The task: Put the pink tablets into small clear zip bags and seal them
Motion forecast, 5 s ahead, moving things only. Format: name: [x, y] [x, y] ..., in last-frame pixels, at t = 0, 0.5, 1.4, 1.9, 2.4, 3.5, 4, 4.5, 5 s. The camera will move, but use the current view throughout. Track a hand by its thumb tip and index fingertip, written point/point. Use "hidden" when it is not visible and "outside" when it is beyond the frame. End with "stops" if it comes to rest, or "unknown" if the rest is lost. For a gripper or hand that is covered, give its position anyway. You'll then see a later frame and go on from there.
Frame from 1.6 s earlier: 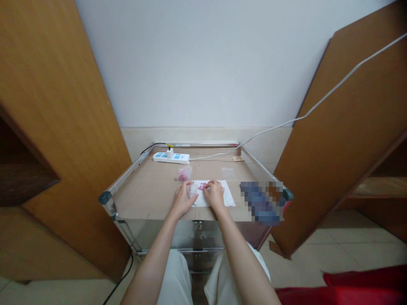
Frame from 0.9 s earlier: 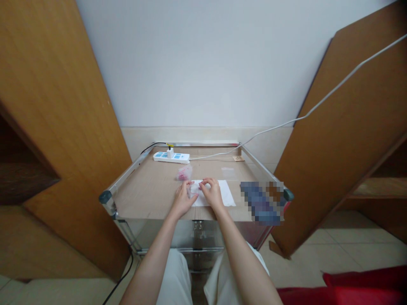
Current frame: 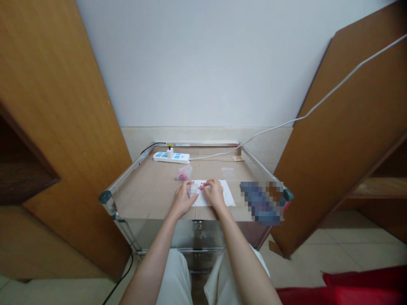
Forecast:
right hand: [204, 186]/[204, 186] [204, 189]/[203, 189] [203, 182]/[201, 183] [202, 187]/[203, 188] [202, 187]/[202, 188] [206, 185]/[206, 186] [206, 186]/[206, 187] [204, 184]/[204, 185] [195, 184]/[194, 184]

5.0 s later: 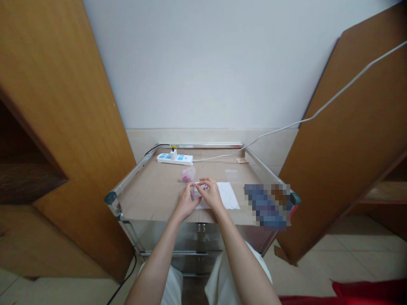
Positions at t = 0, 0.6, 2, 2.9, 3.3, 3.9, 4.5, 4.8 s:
small clear zip bag: [196, 192] [194, 192] [197, 191] [196, 191] [196, 192] [196, 191] [193, 183] [196, 184]
left hand: [200, 198]/[196, 185] [199, 198]/[196, 185] [200, 198]/[196, 186] [200, 198]/[196, 186] [199, 198]/[196, 186] [200, 196]/[195, 185] [200, 186]/[193, 177] [199, 186]/[192, 178]
right hand: [198, 186]/[198, 186] [195, 189]/[194, 187] [206, 190]/[205, 188] [206, 185]/[204, 184] [199, 186]/[198, 186] [201, 184]/[201, 184] [200, 185]/[199, 185] [203, 182]/[201, 184]

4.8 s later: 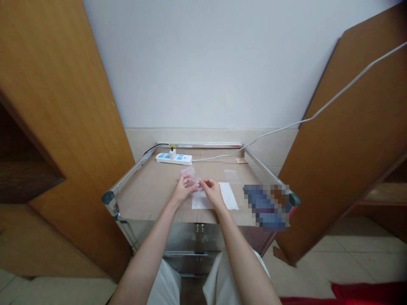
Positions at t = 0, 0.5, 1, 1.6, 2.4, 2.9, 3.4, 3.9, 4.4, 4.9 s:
small clear zip bag: [194, 184] [196, 191] [196, 192] [196, 193] [195, 193] [195, 194] [195, 194] [196, 192] stops
left hand: [197, 186]/[191, 178] [192, 184]/[193, 184] [193, 186]/[194, 185] [194, 187]/[194, 187] [193, 187]/[193, 188] [194, 188]/[194, 188] [194, 188]/[194, 188] [193, 187]/[194, 187] stops

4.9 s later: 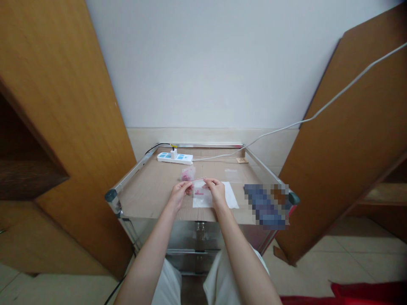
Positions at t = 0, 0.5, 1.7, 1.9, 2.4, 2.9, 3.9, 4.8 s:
small clear zip bag: [198, 188] [200, 181] [197, 182] [196, 182] [187, 174] stops
left hand: [191, 183]/[192, 186] [196, 186]/[198, 187] [202, 193]/[192, 179] [201, 193]/[192, 179] [191, 180]/[182, 172] [191, 165]/[183, 163] [191, 166]/[185, 163] [186, 182]/[186, 181]
right hand: [206, 179]/[205, 181] [211, 176]/[209, 176] [206, 178]/[206, 178] [204, 179]/[204, 179] [209, 177]/[208, 175] [213, 176]/[211, 175] [212, 176]/[211, 176] [225, 172]/[228, 171]

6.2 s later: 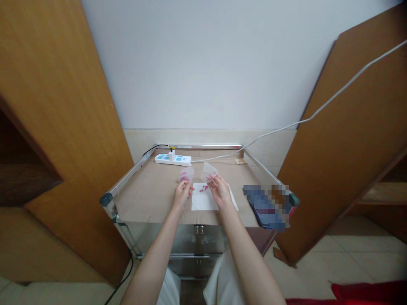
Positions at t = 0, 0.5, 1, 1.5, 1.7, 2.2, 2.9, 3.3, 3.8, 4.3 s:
small clear zip bag: [209, 173] [208, 178] [201, 179] [194, 181] [191, 181] [191, 189] [193, 191] stops
left hand: [191, 183]/[192, 185] [195, 184]/[198, 186] [190, 184]/[191, 187] [186, 181]/[183, 179] [189, 182]/[186, 182] [194, 185]/[194, 188] stops
right hand: [213, 176]/[214, 175] [205, 184]/[209, 178] [208, 180]/[210, 180] [206, 181]/[205, 183] [202, 184]/[200, 185] [198, 188]/[195, 189] [197, 189]/[195, 190] [198, 190]/[195, 191] [200, 188]/[197, 191] [201, 190]/[195, 188]

